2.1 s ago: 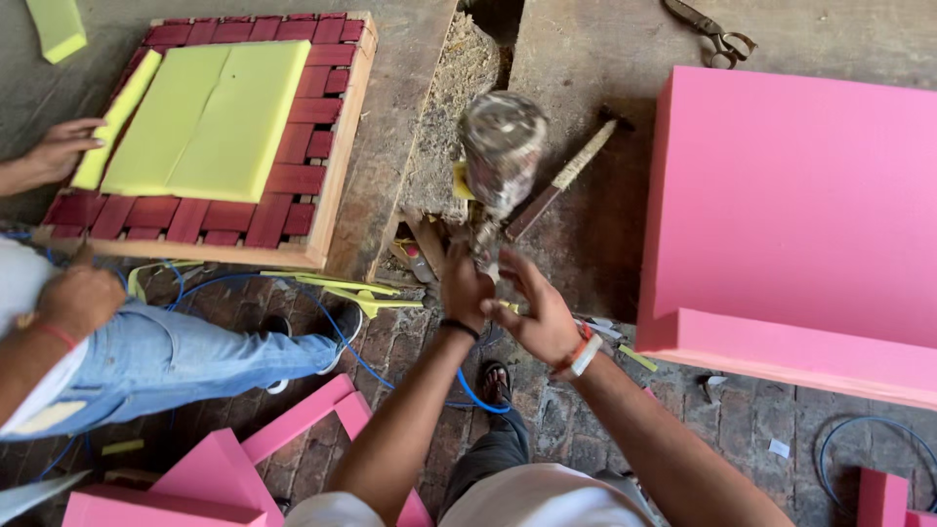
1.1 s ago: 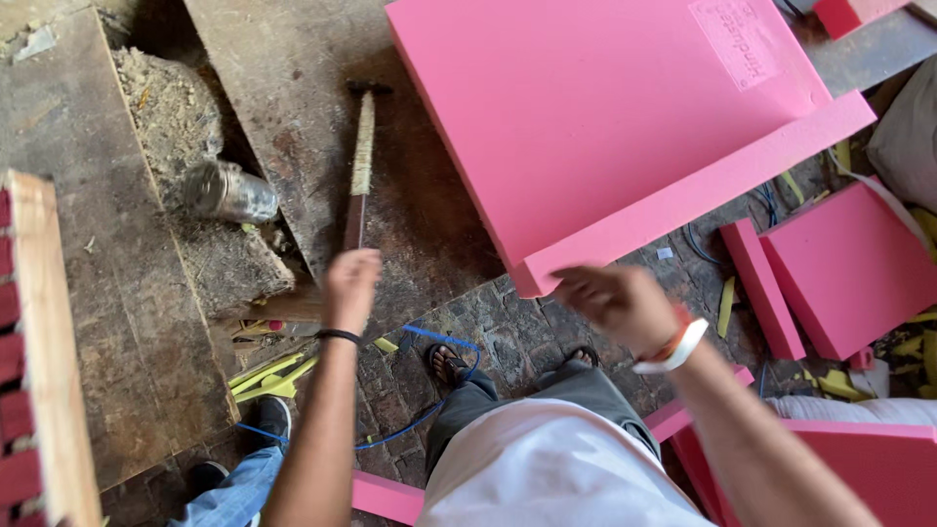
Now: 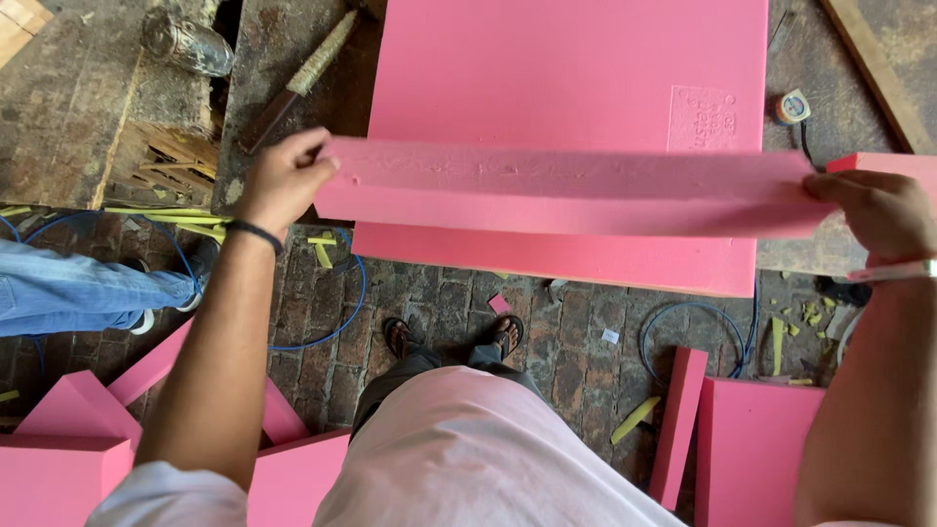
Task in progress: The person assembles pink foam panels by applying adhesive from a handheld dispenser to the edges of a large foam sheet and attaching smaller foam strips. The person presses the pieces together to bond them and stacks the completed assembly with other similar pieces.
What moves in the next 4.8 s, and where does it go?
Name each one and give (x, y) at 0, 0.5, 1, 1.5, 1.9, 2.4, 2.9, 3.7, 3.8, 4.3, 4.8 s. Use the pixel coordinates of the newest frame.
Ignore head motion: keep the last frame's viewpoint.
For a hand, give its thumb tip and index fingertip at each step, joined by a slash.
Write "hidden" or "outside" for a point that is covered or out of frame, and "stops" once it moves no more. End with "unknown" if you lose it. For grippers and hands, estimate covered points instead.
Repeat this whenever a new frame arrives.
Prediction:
long pink foam strip: (574, 187) (554, 271) (495, 386) (492, 344) (491, 324) (496, 316) (494, 315) (505, 315) (506, 316) (526, 319) (540, 322)
left hand: (330, 165)/(319, 137) (318, 250)/(304, 236) (328, 340)/(319, 315) (375, 292)/(366, 281) (379, 287)/(384, 284) (384, 284)/(380, 276) (382, 283)/(382, 275) (375, 284)/(378, 285) (376, 284)/(379, 287) (369, 290)/(352, 278) (489, 331)/(502, 264)
right hand: (821, 175)/(813, 179) (784, 305)/(797, 286) (581, 387)/(575, 357) (580, 341)/(563, 332) (581, 322)/(559, 320) (582, 318)/(561, 317) (585, 319)/(565, 319) (588, 308)/(572, 311) stops

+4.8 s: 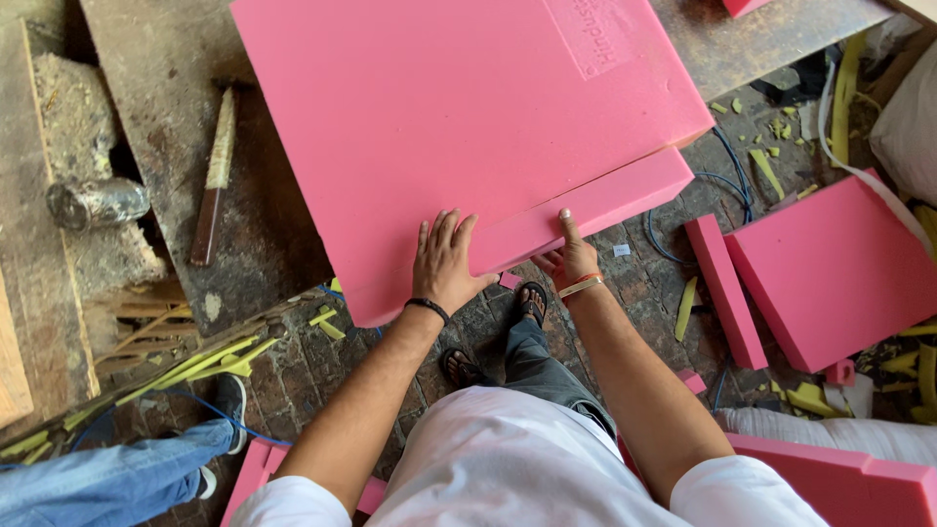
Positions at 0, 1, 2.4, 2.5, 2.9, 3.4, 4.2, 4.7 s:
left hand: (493, 280)/(469, 214) (567, 159)/(558, 117) (583, 138)/(578, 100) (583, 138)/(577, 100) (584, 136)/(579, 100) (581, 139)/(577, 101) (583, 134)/(580, 93) (589, 137)/(584, 94)
right hand: (564, 206)/(553, 221) (660, 177)/(678, 190) (653, 189)/(657, 199) (653, 189)/(657, 199) (650, 193)/(659, 201) (653, 188)/(655, 199) (588, 205)/(609, 223) (569, 227)/(568, 237)

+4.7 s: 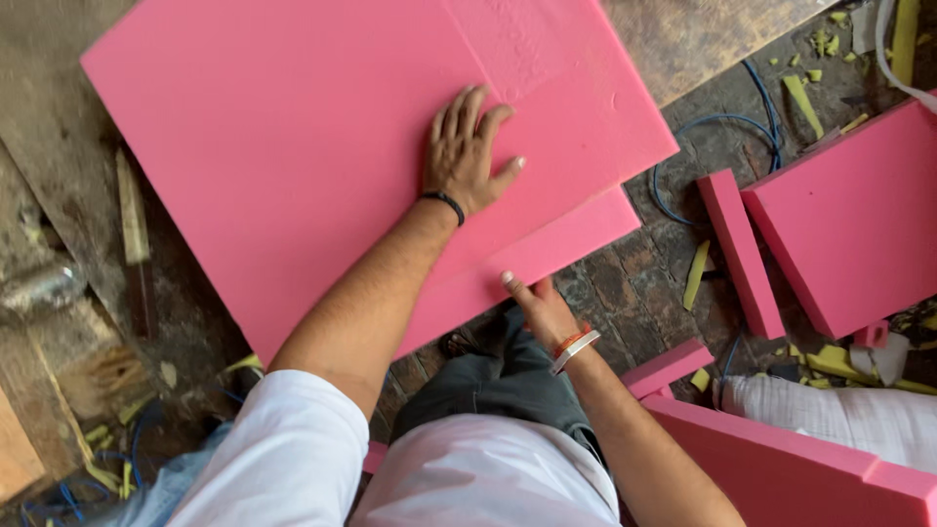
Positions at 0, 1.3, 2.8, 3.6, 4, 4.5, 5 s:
long pink foam strip: (476, 290) (462, 293) (415, 304) (383, 329) (427, 302) (445, 284) (435, 301)
left hand: (519, 164)/(507, 107) (448, 203)/(423, 140) (324, 350)/(350, 329) (345, 391)/(263, 350) (354, 368)/(291, 315) (409, 303)/(377, 266) (515, 300)/(453, 218)
right hand: (504, 276)/(516, 271) (572, 262)/(577, 268) (276, 324)/(262, 311) (252, 349)/(226, 300) (275, 363)/(255, 285) (415, 314)/(386, 249) (510, 290)/(479, 194)

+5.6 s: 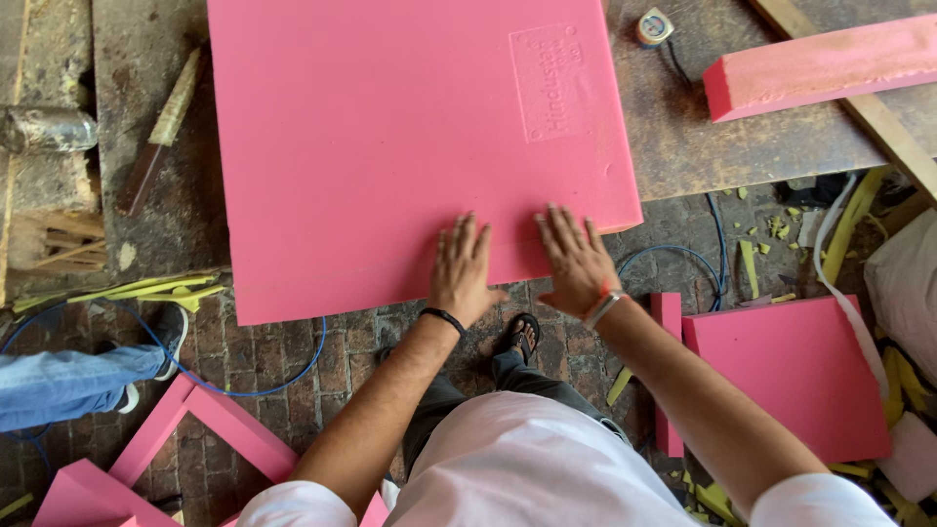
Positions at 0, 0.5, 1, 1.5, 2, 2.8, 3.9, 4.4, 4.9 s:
long pink foam strip: (422, 281) (422, 282) (421, 271) (420, 273) (434, 268) (442, 278) (427, 283) (425, 284) (389, 294)
large pink foam sheet: (422, 95) (422, 95) (422, 95) (422, 95) (422, 95) (422, 95) (422, 95) (409, 106) (399, 113)
left hand: (505, 300)/(485, 221) (559, 277)/(555, 213) (402, 291)/(379, 225) (362, 311)/(326, 232) (319, 306)/(298, 244) (426, 258)/(411, 175) (431, 245)/(396, 181) (420, 237)/(394, 181) (367, 217)/(364, 186)
right hand: (534, 300)/(539, 213) (560, 275)/(570, 205) (405, 302)/(387, 225) (392, 310)/(383, 225) (349, 300)/(344, 237) (433, 276)/(414, 276) (493, 318)/(498, 318) (557, 259)/(541, 294) (528, 279)/(511, 302)

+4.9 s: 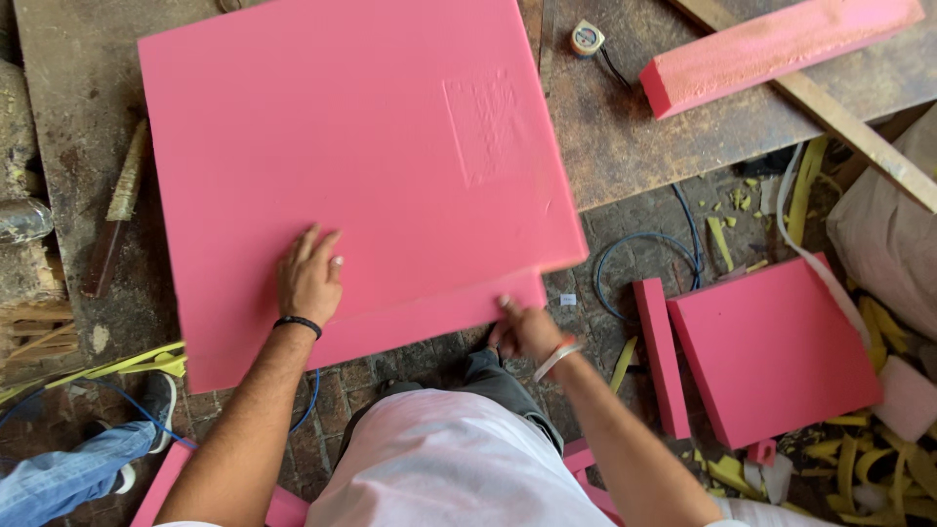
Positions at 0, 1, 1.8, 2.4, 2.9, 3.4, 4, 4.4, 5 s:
metal adhesive spray gun: (22, 220) (22, 220) (14, 204) outside (174, 289) (629, 173) (590, 223) (573, 218) (579, 224)
long pink foam strip: (373, 332) (334, 338) stops
large pink foam sheet: (356, 154) (334, 171) stops
blue air hose: (305, 417) (305, 417) (305, 417) outside (258, 501) (432, 461) (488, 460) (517, 506) (524, 503)
left hand: (340, 260)/(332, 230) (59, 297)/outside (20, 213)/outside outside (95, 368)/outside (503, 431)/(512, 433) (591, 420)/(571, 416) (600, 444)/(573, 440) (610, 445)/(580, 437)
right hand: (507, 295)/(494, 319) (160, 297)/(176, 273) (180, 302)/(171, 237) (56, 375)/(56, 289) (240, 384)/(235, 328) (541, 290)/(555, 248) (632, 321)/(609, 289) (625, 317)/(606, 277) (630, 318)/(614, 277)

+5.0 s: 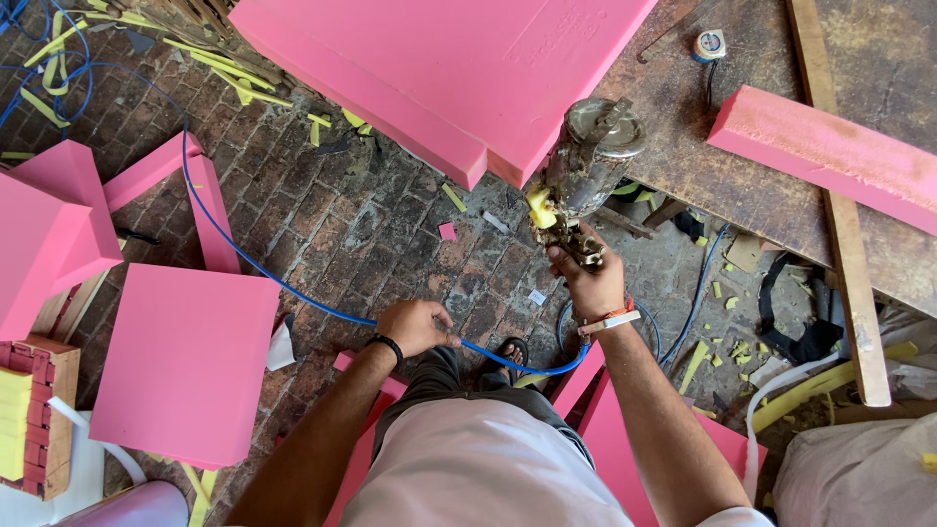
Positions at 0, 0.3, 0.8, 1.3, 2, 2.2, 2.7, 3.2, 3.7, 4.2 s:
metal adhesive spray gun: (583, 176) (596, 177) (631, 184) (819, 260) (835, 356) (812, 384) (816, 297) (669, 190) (579, 191) (581, 181)
glue-stained pink foam strip: (834, 157) (834, 157) (834, 157) (834, 157) (834, 157) (907, 142) outside (390, 18) (340, 9) (371, 27)
blue air hose: (366, 322) (363, 321) (372, 308) (422, 291) (533, 302) (525, 279) (465, 243) (350, 263) (273, 216) (277, 189)
left hand: (458, 347)/(445, 329) (454, 344)/(439, 327) (458, 338)/(446, 320) (501, 329)/(502, 310) (691, 196)/(711, 119) (722, 189)/(749, 95) (557, 47)/outside (206, 29)/(231, 30) outside (412, 181)/(422, 185)
right hand: (551, 250)/(569, 222) (557, 248)/(574, 218) (580, 257)/(599, 226) (706, 298)/(738, 278) (715, 353)/(732, 354) (697, 371)/(717, 375) (701, 317)/(722, 308) (592, 252)/(616, 229) (513, 243)/(545, 228) (515, 235)/(536, 222)

